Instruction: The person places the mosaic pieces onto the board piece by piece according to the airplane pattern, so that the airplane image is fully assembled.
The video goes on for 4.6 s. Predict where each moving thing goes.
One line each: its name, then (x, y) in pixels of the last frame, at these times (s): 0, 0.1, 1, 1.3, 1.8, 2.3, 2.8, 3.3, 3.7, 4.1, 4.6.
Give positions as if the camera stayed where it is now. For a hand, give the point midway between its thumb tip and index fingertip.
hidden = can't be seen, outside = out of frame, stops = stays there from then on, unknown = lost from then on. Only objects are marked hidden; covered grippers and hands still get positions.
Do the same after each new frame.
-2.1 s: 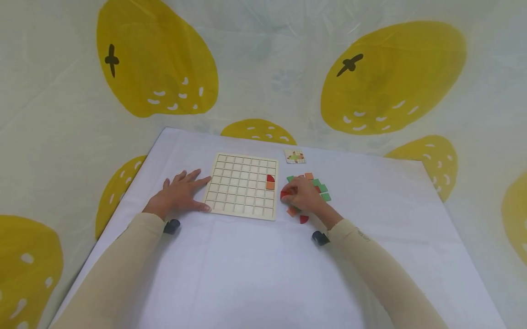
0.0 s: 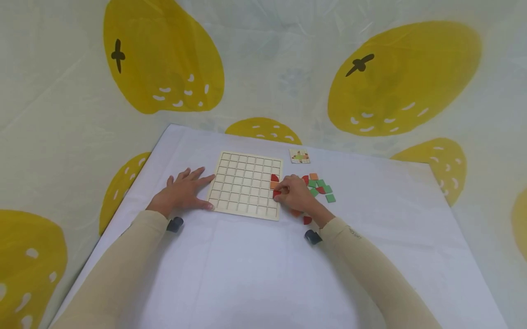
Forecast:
right hand: (278, 194) (278, 195) (275, 194) (275, 194) (274, 193) (276, 192) (281, 191) (291, 190) (294, 190) (298, 189) (303, 189)

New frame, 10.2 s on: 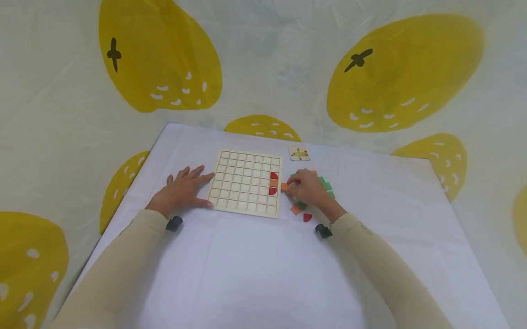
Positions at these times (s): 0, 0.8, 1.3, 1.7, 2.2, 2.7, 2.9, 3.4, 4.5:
orange square mosaic piece: (285, 186) (280, 188) (276, 188) (274, 188) (270, 190) (267, 190) stops
right hand: (291, 188) (285, 189) (282, 189) (279, 190) (275, 191) (272, 192) stops

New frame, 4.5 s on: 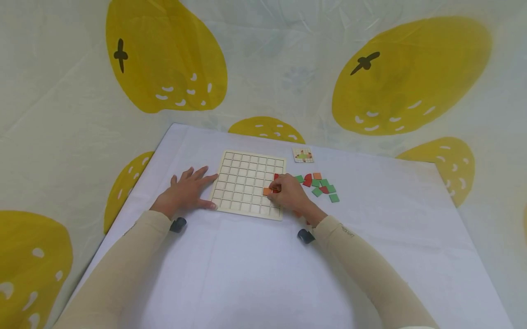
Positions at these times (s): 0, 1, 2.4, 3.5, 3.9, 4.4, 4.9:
orange square mosaic piece: (299, 213) (299, 213) (298, 211) (290, 204) (286, 202) (284, 199) (280, 197)
right hand: (272, 193) (285, 197) (300, 211) (294, 205) (290, 204) (286, 200) (283, 197)

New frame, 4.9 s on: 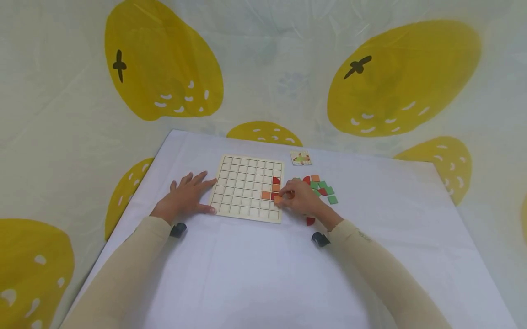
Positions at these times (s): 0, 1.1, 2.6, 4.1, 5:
orange square mosaic piece: (278, 200) (272, 196) (268, 193) (268, 190) (267, 188)
right hand: (281, 200) (276, 197) (273, 193) (271, 190) (271, 188)

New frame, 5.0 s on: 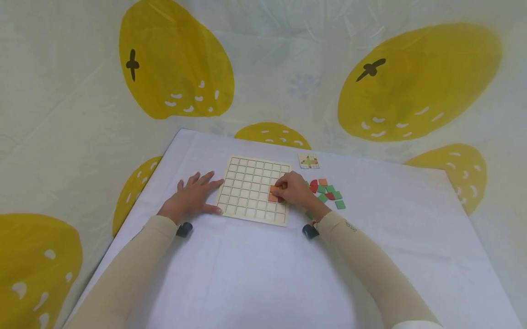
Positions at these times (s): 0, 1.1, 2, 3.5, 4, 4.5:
right hand: (278, 190) (278, 190) (278, 190) (311, 189) (320, 190) (328, 191)

